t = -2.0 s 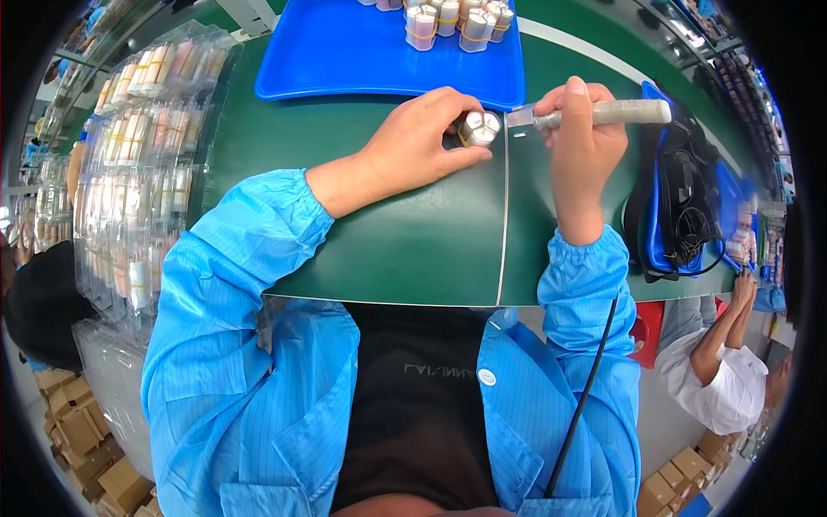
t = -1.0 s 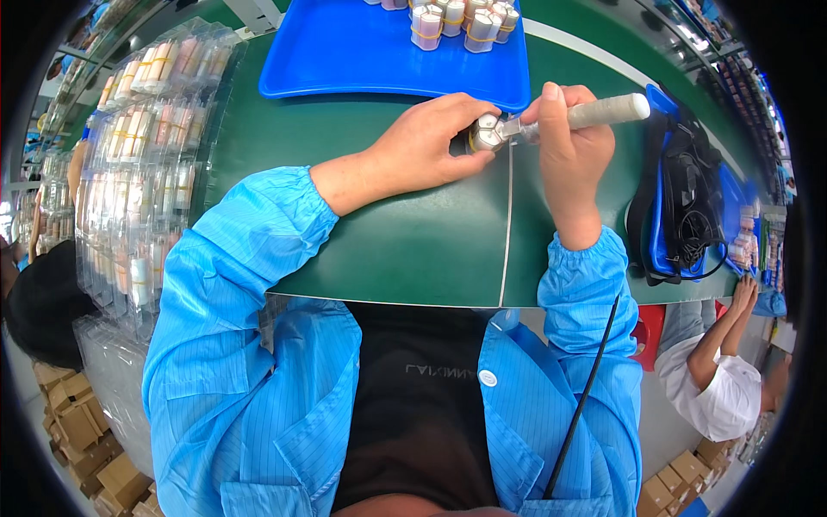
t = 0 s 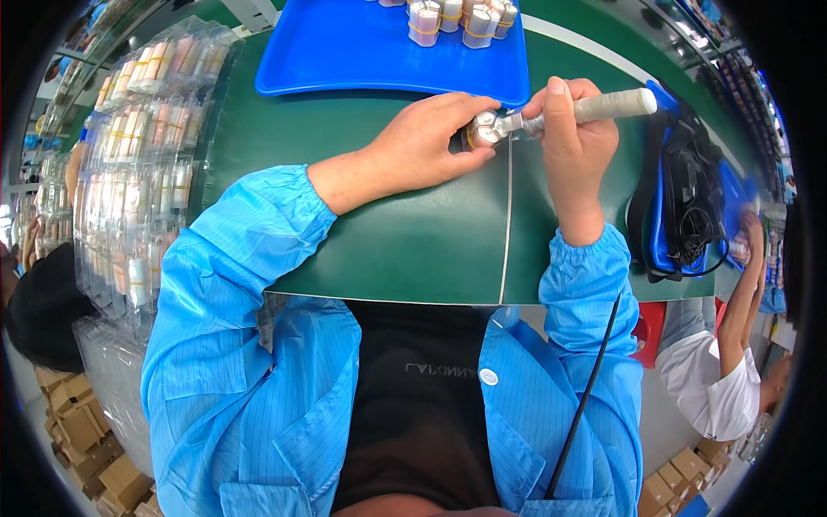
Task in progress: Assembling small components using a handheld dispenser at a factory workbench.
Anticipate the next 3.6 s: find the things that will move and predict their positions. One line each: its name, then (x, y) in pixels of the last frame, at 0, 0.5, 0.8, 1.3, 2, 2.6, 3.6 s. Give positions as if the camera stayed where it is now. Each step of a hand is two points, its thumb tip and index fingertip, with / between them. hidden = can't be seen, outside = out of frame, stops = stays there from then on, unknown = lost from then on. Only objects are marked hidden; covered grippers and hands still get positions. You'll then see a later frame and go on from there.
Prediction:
white-handled dispenser tool: (581, 111) (587, 112) (591, 112) (575, 100) (567, 102) (563, 103) (602, 104)
rubber-banded bundle of white cells: (482, 129) (482, 127) (484, 126) (468, 85) (462, 71) (436, 77) (475, 123)
left hand: (490, 152)/(499, 107) (486, 147)/(499, 105) (480, 151)/(500, 104) (454, 66)/(481, 72) (446, 59)/(473, 59) (412, 54)/(475, 56) (485, 157)/(488, 116)

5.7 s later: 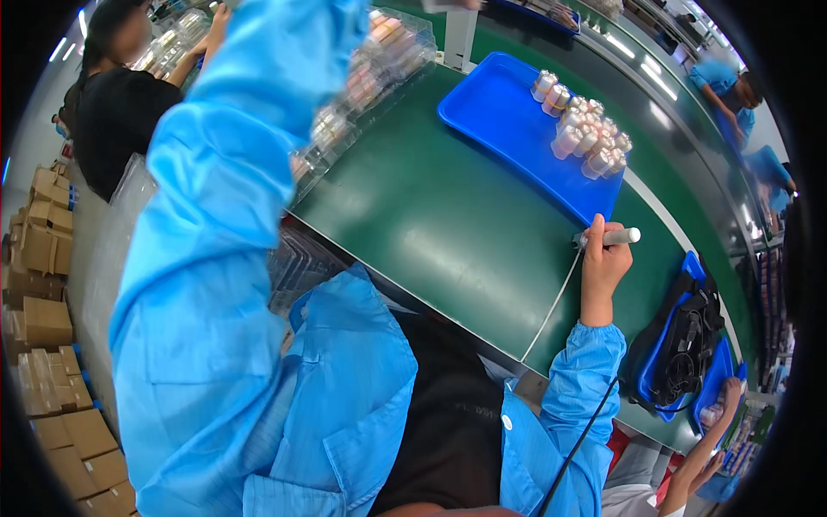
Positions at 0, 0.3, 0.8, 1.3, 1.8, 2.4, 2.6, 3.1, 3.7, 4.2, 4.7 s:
white-handled dispenser tool: (609, 238) (605, 236) (607, 240) (602, 239) (649, 259) (629, 252) (630, 254) (640, 256) (641, 256) (632, 251) (625, 239)
rubber-banded bundle of white cells: (566, 141) (566, 141) (566, 141) (583, 138) (563, 230) (565, 238) stops
left hand: (475, 7)/(454, 3) (316, 23)/(300, 19) (350, 8)/outside (574, 149)/(574, 120) (557, 252)/(578, 219) (556, 260)/(580, 230) stops
right hand: (595, 215)/(596, 233) (592, 214)/(593, 234) (594, 217)/(595, 235) (585, 217)/(591, 234) (645, 229)/(631, 240) (620, 225)/(608, 238) (615, 221)/(608, 239) (626, 225)/(615, 238) (633, 226)/(621, 239) (621, 222)/(612, 241) (610, 214)/(607, 234)

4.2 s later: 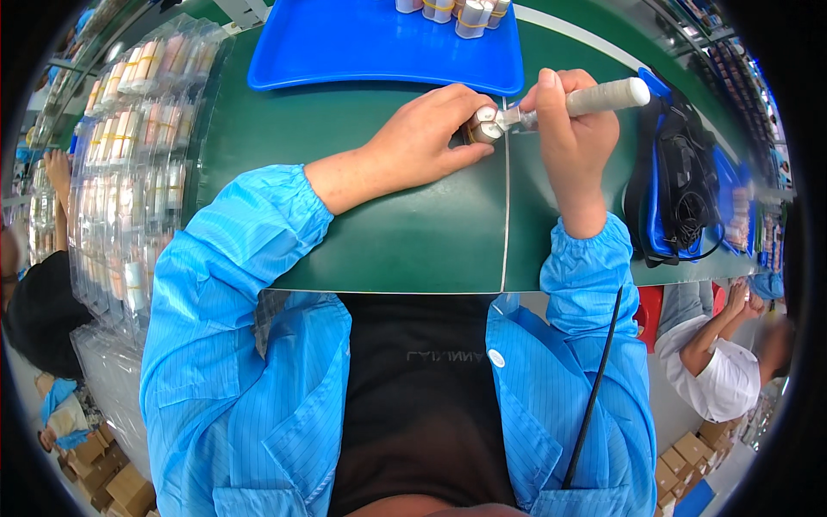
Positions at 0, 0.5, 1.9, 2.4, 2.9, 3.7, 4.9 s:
white-handled dispenser tool: (574, 103) (556, 91) (588, 90) (588, 90) (586, 91) (588, 98) (564, 101)
rubber-banded bundle of white cells: (485, 124) (484, 123) (456, 106) (450, 111) (455, 110) (482, 125) (479, 126)
left hand: (485, 151)/(495, 110) (484, 149)/(497, 107) (440, 76)/(492, 88) (443, 73)/(490, 93) (448, 71)/(488, 93) (485, 150)/(491, 108) (486, 150)/(490, 111)
right hand: (538, 72)/(539, 101) (520, 69)/(529, 94) (572, 59)/(555, 86) (574, 60)/(553, 83) (571, 60)/(553, 84) (570, 66)/(553, 89) (526, 74)/(529, 98)

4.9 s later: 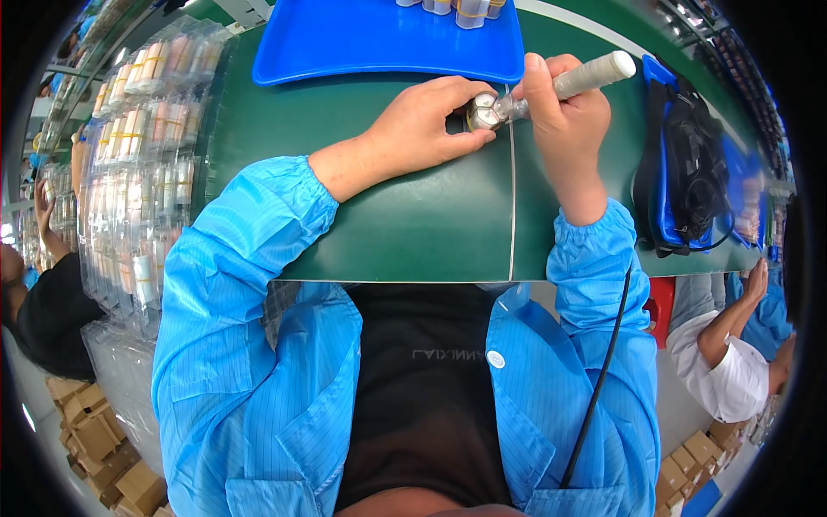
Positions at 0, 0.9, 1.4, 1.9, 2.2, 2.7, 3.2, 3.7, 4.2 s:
white-handled dispenser tool: (565, 85) (531, 91) (534, 91) (533, 93) (527, 95) (530, 93) (562, 83) (523, 101) (552, 83)
rubber-banded bundle of white cells: (482, 114) (459, 89) (455, 85) (456, 84) (458, 84) (455, 80) (459, 90) stops
left hand: (490, 138)/(492, 99) (480, 109)/(472, 73) (478, 103)/(468, 70) (466, 102)/(464, 56) (464, 100)/(463, 55) (466, 98)/(460, 56) (479, 113)/(468, 80) (466, 109)/(462, 68) (479, 108)/(472, 81)
right hand: (525, 60)/(530, 84) (504, 79)/(492, 84) (506, 77)/(484, 79) (504, 83)/(487, 82) (499, 86)/(483, 86) (501, 85)/(480, 81) (537, 61)/(518, 62) (494, 93)/(483, 93) (525, 62)/(518, 64)

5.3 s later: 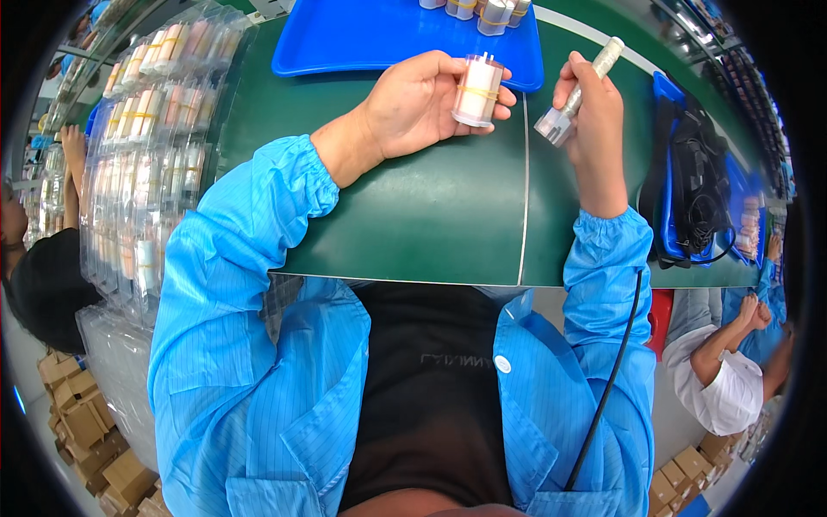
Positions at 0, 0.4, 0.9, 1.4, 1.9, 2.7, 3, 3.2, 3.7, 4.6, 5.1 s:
white-handled dispenser tool: (580, 90) (582, 93) (570, 92) (560, 87) (558, 90) (541, 92) (544, 97) (556, 91) (585, 102) (576, 92) (568, 93)
rubber-banded bundle of white cells: (478, 92) (494, 105) (462, 5) hidden hidden hidden hidden hidden hidden hidden hidden
rubber-banded bundle of white cells: hidden hidden outside outside outside outside outside (420, 22) (485, 130) (480, 125) (478, 124)
left hand: (463, 56)/(512, 76) (494, 79)/(508, 77) outside (118, 39)/(109, 44) (121, 120)/(111, 130) outside outside (434, 43)/(424, 2) (481, 151)/(491, 110) (477, 144)/(486, 105) (477, 143)/(487, 105)
right hand: (576, 56)/(565, 70) (578, 57)/(567, 70) (552, 67)/(552, 78) (541, 66)/(544, 79) (536, 70)/(540, 79) (511, 73)/(533, 88) (515, 79)/(529, 94) (530, 73)/(536, 91) (551, 71)/(556, 88) (558, 70)/(560, 74) (547, 77)/(550, 79)

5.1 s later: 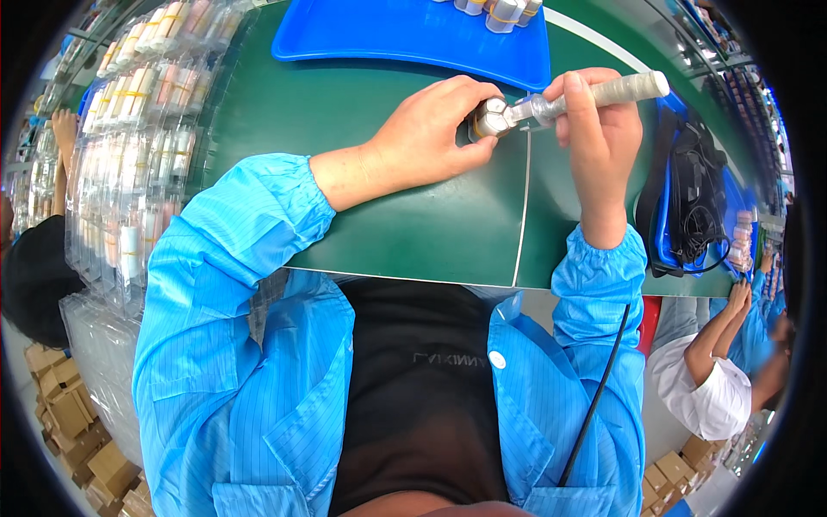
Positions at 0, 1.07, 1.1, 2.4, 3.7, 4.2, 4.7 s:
white-handled dispenser tool: (588, 97) (601, 100) (606, 100) (579, 93) (585, 87) (609, 87) (584, 85)
rubber-banded bundle of white cells: (490, 119) (491, 117) (490, 117) (487, 119) (486, 110) (489, 103) (479, 86)
left hand: (487, 138)/(500, 100) (493, 138)/(506, 95) (492, 138)/(506, 93) (493, 137)/(508, 96) (493, 134)/(504, 90) (491, 101)/(503, 80) (470, 70)/(495, 69)
right hand: (569, 78)/(571, 81) (582, 77)/(579, 81) (585, 77)/(581, 80) (553, 76)/(555, 80) (566, 68)/(563, 75) (611, 65)/(591, 70) (579, 64)/(564, 72)

